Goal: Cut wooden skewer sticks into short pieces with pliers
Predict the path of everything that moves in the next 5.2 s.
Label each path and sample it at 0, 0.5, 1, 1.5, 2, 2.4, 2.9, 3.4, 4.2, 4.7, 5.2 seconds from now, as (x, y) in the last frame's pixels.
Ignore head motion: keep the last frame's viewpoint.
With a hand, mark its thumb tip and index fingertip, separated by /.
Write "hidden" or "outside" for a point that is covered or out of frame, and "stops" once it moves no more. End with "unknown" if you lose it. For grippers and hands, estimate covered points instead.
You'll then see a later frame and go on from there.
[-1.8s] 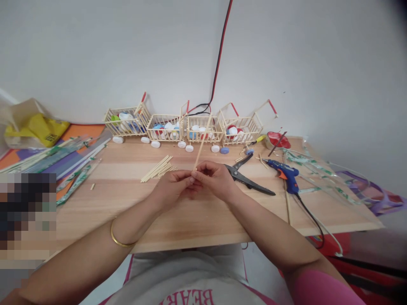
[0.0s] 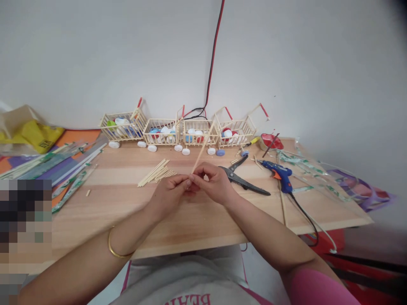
black cutting pliers: (240, 180) (240, 180) (239, 179) (230, 168) (202, 172) (205, 172) (203, 176) stops
long wooden skewer stick: (203, 146) (182, 150) (181, 150) (181, 144) (190, 145) (196, 150) (198, 151) (198, 152) (199, 149) (199, 150) (196, 148)
left hand: (194, 182)/(200, 180) (187, 175)/(188, 176) (185, 175)/(186, 176) (183, 172)/(184, 174) (185, 173)/(187, 176) (186, 174)/(189, 178) (186, 175)/(189, 181) stops
right hand: (192, 176)/(195, 180) (233, 185)/(225, 158) (251, 191)/(231, 164) (240, 183)/(225, 163) (212, 185)/(202, 168) (214, 184)/(206, 170) (213, 187)/(207, 180) (212, 188)/(206, 176) (212, 188)/(207, 181) (212, 189)/(207, 182) (208, 190)/(213, 188)

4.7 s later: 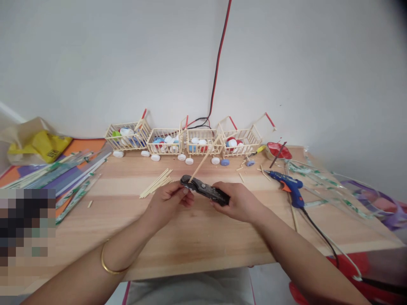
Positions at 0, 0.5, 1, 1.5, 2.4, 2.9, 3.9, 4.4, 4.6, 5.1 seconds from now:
black cutting pliers: (207, 191) (205, 192) (207, 204) (207, 210) (208, 207) (233, 199) (243, 196) stops
long wooden skewer stick: (203, 163) (199, 161) (200, 175) (200, 184) (199, 172) (199, 172) (199, 188) (193, 184) (193, 185) (185, 180)
short wooden stick pieces: hidden hidden hidden hidden (190, 202) (191, 200) (180, 187) (190, 200) (190, 201) (187, 197)
left hand: (190, 190)/(192, 193) (191, 191)/(192, 193) (194, 201)/(194, 201) (193, 204)/(192, 207) (197, 204)/(191, 208) (194, 203)/(191, 206) (185, 187)/(186, 186) (196, 199)/(197, 202) (197, 199)/(196, 203) (191, 194)/(192, 197)
right hand: (216, 203)/(211, 195) (212, 203)/(217, 202) (211, 217)/(217, 218) (209, 222)/(223, 227) (210, 219)/(222, 224) (235, 218)/(239, 194) (197, 187)/(200, 184) (190, 189)/(198, 185) (191, 189)/(196, 187) (192, 203)/(192, 196)

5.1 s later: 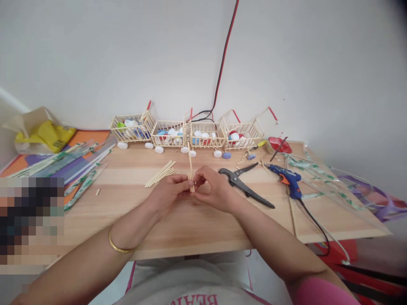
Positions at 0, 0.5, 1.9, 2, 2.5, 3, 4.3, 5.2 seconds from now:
long wooden skewer stick: (191, 168) (197, 163) (200, 169) (202, 169) (202, 174) (203, 167) (194, 168) (195, 167)
right hand: (196, 191)/(196, 185) (196, 188)/(200, 180) (197, 181)/(199, 184) (197, 181)/(198, 184) (196, 184)/(197, 186) (195, 182)/(197, 185) (195, 195)/(200, 185) (247, 200)/(240, 165)

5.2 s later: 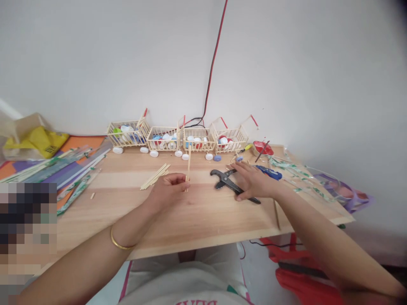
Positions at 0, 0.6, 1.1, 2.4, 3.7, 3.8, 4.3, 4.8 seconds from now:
black cutting pliers: (231, 183) (227, 187) (205, 191) (202, 187) (204, 194) stops
long wooden skewer stick: (189, 167) (182, 168) (180, 176) (192, 176) (193, 181) stops
right hand: (237, 197)/(229, 166) (236, 206)/(227, 183) (213, 206)/(209, 187) (205, 199)/(212, 193) (201, 201)/(210, 207) (199, 200)/(210, 208) (199, 200)/(212, 209) (198, 201)/(213, 211)

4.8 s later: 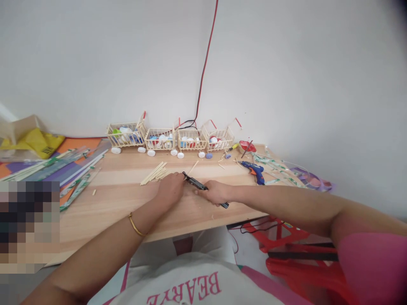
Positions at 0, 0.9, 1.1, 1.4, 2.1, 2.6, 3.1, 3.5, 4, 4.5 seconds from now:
black cutting pliers: (200, 185) (200, 186) (213, 172) (220, 171) (220, 166) stops
long wooden skewer stick: (193, 168) (182, 166) (182, 166) (182, 166) (182, 156) (183, 153) (186, 150) (187, 156) (194, 157) (188, 157)
short wooden stick pieces: hidden hidden hidden (169, 167) (173, 167) (176, 171) (178, 172) (180, 173) hidden hidden
left hand: (184, 180)/(183, 183) (182, 180)/(183, 182) (180, 171)/(181, 174) (172, 164)/(171, 165) (177, 165)/(175, 167) (181, 167)/(179, 170) (183, 169)/(182, 171) (185, 174)/(183, 177) (175, 171)/(178, 166) (184, 169)/(182, 173)
right hand: (194, 191)/(208, 200) (196, 192)/(210, 199) (211, 184)/(222, 181) (215, 182)/(224, 165) (188, 169)/(188, 170) (182, 173)/(182, 172) (183, 179)/(183, 175) (183, 179)/(184, 180) (186, 177)/(187, 180) (184, 181)/(184, 182)

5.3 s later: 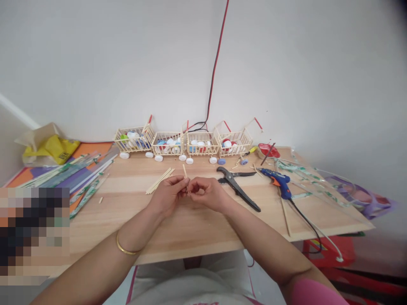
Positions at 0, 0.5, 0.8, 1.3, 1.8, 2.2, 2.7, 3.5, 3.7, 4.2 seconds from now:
long wooden skewer stick: (186, 175) (186, 177) (185, 177) (185, 176) (187, 179) (188, 179) (185, 179) (189, 178) (198, 184) (200, 190)
left hand: (191, 180)/(191, 184) (191, 181)/(191, 184) (191, 181)/(190, 184) (191, 182)/(191, 184) (191, 182)/(191, 183) (192, 183)/(192, 185) (191, 182)/(190, 183) (194, 187)/(194, 191) (196, 192)/(199, 194) (198, 196)/(200, 199)
right hand: (191, 195)/(189, 195) (191, 196)/(189, 196) (191, 196)/(189, 195) (191, 198)/(190, 194) (193, 197)/(191, 194) (193, 198)/(191, 196) (199, 186)/(199, 185) (194, 196)/(196, 187) (196, 191)/(198, 187) (198, 194)/(198, 195)

